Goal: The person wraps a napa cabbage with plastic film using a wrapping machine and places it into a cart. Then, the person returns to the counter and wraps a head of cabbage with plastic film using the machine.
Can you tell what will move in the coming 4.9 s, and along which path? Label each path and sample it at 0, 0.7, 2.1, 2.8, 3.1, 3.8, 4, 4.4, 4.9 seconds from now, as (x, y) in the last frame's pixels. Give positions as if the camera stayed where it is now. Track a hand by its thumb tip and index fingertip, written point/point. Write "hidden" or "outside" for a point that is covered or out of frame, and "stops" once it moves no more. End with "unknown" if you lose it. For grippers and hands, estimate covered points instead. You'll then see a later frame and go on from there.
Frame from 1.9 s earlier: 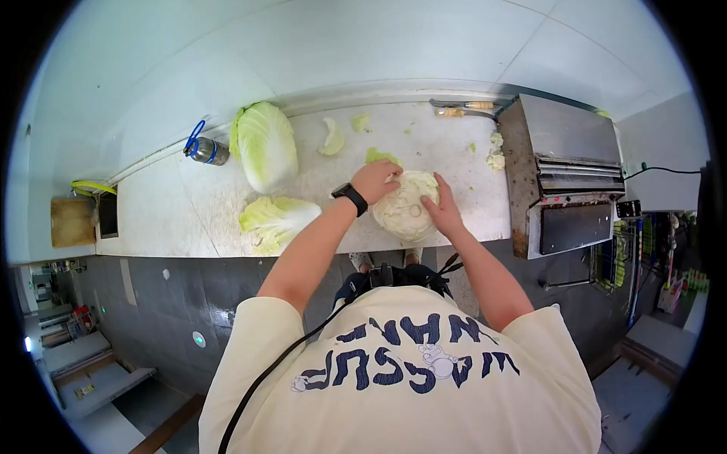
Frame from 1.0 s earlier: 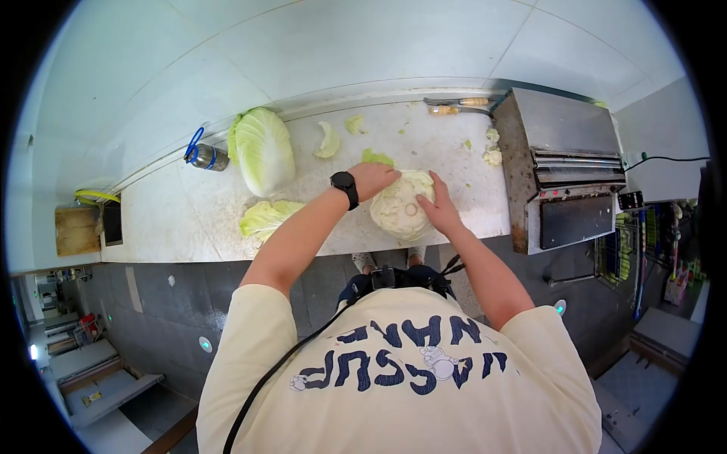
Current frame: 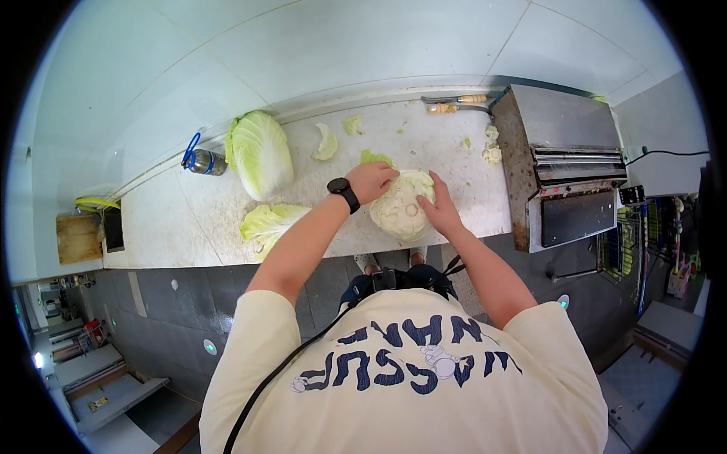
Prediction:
napa cabbage: (261, 155) (261, 155) (261, 155) (259, 143) (432, 157) (603, 222) (621, 212) (648, 205) (674, 194)
large napa cabbage leaf: hidden hidden hidden hidden hidden (657, 355) (617, 368) (607, 334) (362, 239)
small pale cabbage leaf scrap: hidden (382, 167) (333, 178) stops
left hand: (388, 180)/(396, 176) (376, 165)/(375, 162) (237, 161)/(237, 162) (206, 178)/(208, 154) (352, 73)/(349, 30) unknown
right hand: (419, 198)/(432, 173) (419, 199)/(433, 173) (321, 160)/(329, 150) (303, 140)/(288, 141) (469, 177)/(431, 153) (616, 255)/(602, 226) (632, 246)/(621, 214) (654, 242)/(645, 199) (669, 235)/(656, 184)

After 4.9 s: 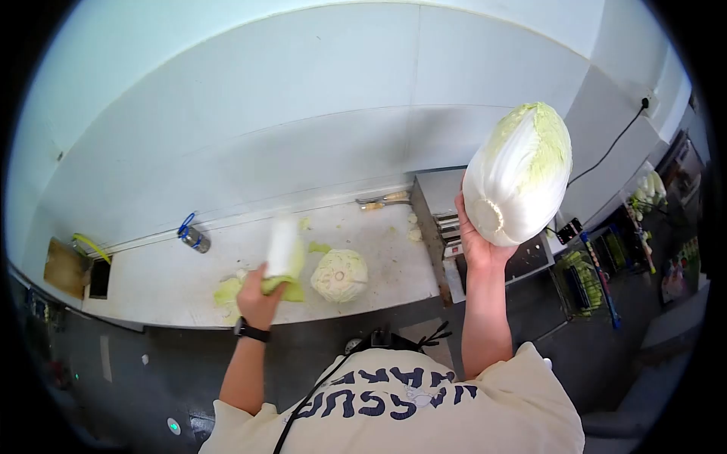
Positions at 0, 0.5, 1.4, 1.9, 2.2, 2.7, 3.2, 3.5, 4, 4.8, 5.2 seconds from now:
napa cabbage: (518, 174) (504, 191) (521, 178) (496, 181) (489, 169) (484, 176) (488, 184) stops
large napa cabbage leaf: (284, 259) (247, 276) stops
left hand: (283, 284)/(266, 264) (402, 192)/(423, 186) (488, 158)/(498, 154) (455, 170)/(472, 166) (462, 153)/(465, 156) (456, 163)/(456, 165) (465, 171)/(454, 175) (463, 171)/(449, 183) (473, 169)/(459, 180) (460, 178)/(447, 180) (461, 225)/(461, 224)
right hand: (528, 204)/(495, 178) (536, 224)/(516, 208) (549, 214)/(566, 169) (528, 193)/(529, 158) (522, 183)/(514, 149) (511, 189)/(509, 154) (515, 199)/(512, 164) (515, 199)/(512, 163) (516, 194)/(511, 161) (515, 188)/(512, 161) (541, 202)/(540, 197)

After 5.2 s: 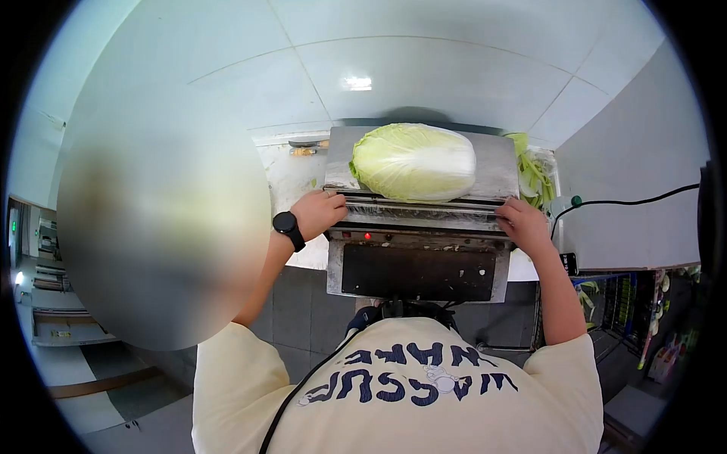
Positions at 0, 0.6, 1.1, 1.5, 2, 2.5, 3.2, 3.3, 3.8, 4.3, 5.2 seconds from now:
clear plastic film: (420, 216) (420, 216) (419, 217) (417, 215) (415, 215) (418, 213) (416, 221) (416, 227) (411, 266) (416, 225) (410, 152)
left hand: (335, 215)/(340, 213) (343, 217)/(339, 217) (340, 212)/(340, 210) (341, 213)/(341, 210) (340, 207)/(342, 203) (347, 205)/(348, 201) (341, 220)/(342, 216) (335, 230)/(337, 225) (307, 286)/(308, 284) (256, 200)/(253, 197) (347, 97)/(344, 99)
right hand: (501, 220)/(501, 212) (496, 224)/(495, 216) (495, 227)/(494, 220) (496, 226)/(493, 223) (491, 218)/(490, 213) (490, 215)/(490, 205) (495, 231)/(497, 228) (496, 237)/(499, 236) (509, 286)/(511, 284) (574, 204)/(575, 208) (475, 110)/(479, 113)

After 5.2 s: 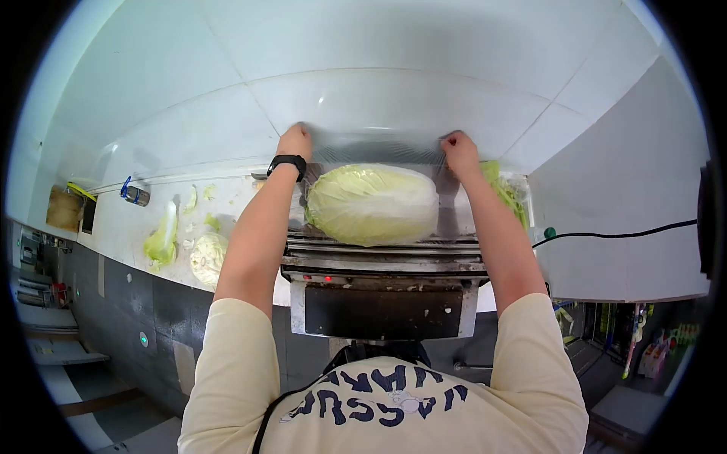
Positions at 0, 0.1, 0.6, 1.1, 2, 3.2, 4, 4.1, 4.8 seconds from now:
clear plastic film: (373, 187) (373, 189) (374, 202) (371, 210) stops
left hand: (305, 132)/(303, 133) (307, 144)/(304, 146) (281, 166)/(292, 189) (305, 210)/(309, 225) (298, 188)/(301, 196) (368, 174)/(368, 165) (337, 161)/(330, 155) (341, 165)/(337, 169) (340, 216)/(328, 174)
right hand: (441, 142)/(446, 143) (440, 149)/(445, 149) (468, 171)/(465, 201) (455, 191)/(448, 214) (441, 183)/(439, 193) (383, 180)/(387, 167) (430, 158)/(425, 156) (413, 167)/(408, 170) (413, 232)/(421, 175)

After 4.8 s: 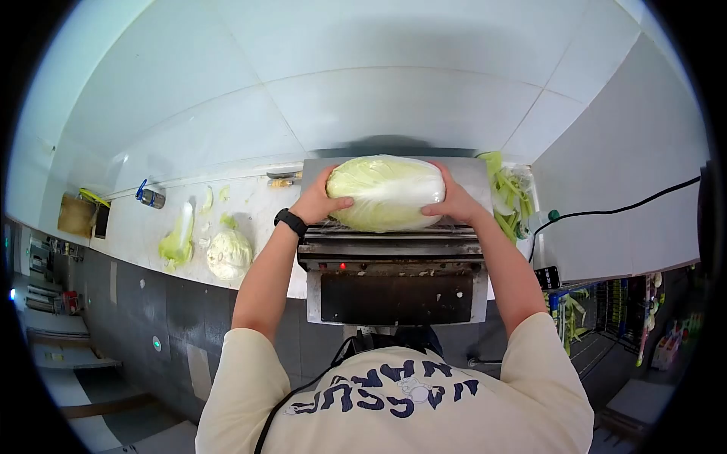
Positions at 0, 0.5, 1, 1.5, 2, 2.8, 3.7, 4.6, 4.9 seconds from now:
napa cabbage: (385, 194) (386, 234) (385, 285) (385, 298) (385, 307) (398, 309) (458, 367) (484, 399) (455, 383)
clear plastic film: (385, 196) (386, 234) (386, 287) (387, 299) (386, 308) (398, 312) (456, 361) (484, 386) (454, 367)
left hand: (353, 201)/(341, 166) (347, 232)/(328, 198) (350, 322)/(333, 254) (352, 337)/(335, 272) (352, 339)/(340, 279) (298, 445)/(271, 395) (432, 436)/(410, 435) outside (379, 437)/(319, 314)
right hand: (421, 214)/(427, 163) (424, 243)/(437, 207) (421, 300)/(435, 259) unknown

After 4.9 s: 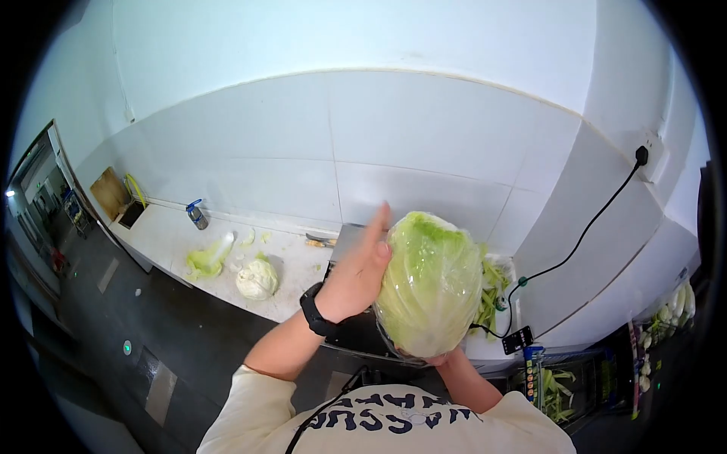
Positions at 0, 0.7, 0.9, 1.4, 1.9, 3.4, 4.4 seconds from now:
napa cabbage: (429, 284) (413, 292) (406, 295) (410, 313) (410, 313) (341, 255) (326, 251)
clear plastic film: (429, 284) (421, 291) (415, 295) (410, 313) (410, 313) (342, 259) (339, 265)
left hand: (393, 250)/(378, 208) (397, 277)/(403, 263) (400, 276)/(402, 271) (416, 265)/(422, 266) (421, 276)/(429, 259) (282, 276)/(312, 244) (271, 251)/(300, 229)
right hand: (459, 295)/(417, 283) (453, 307)/(417, 293) (446, 310)/(412, 299) (441, 315)/(407, 304) (436, 316)/(406, 308) (395, 284)/(408, 246) (407, 285)/(411, 262)

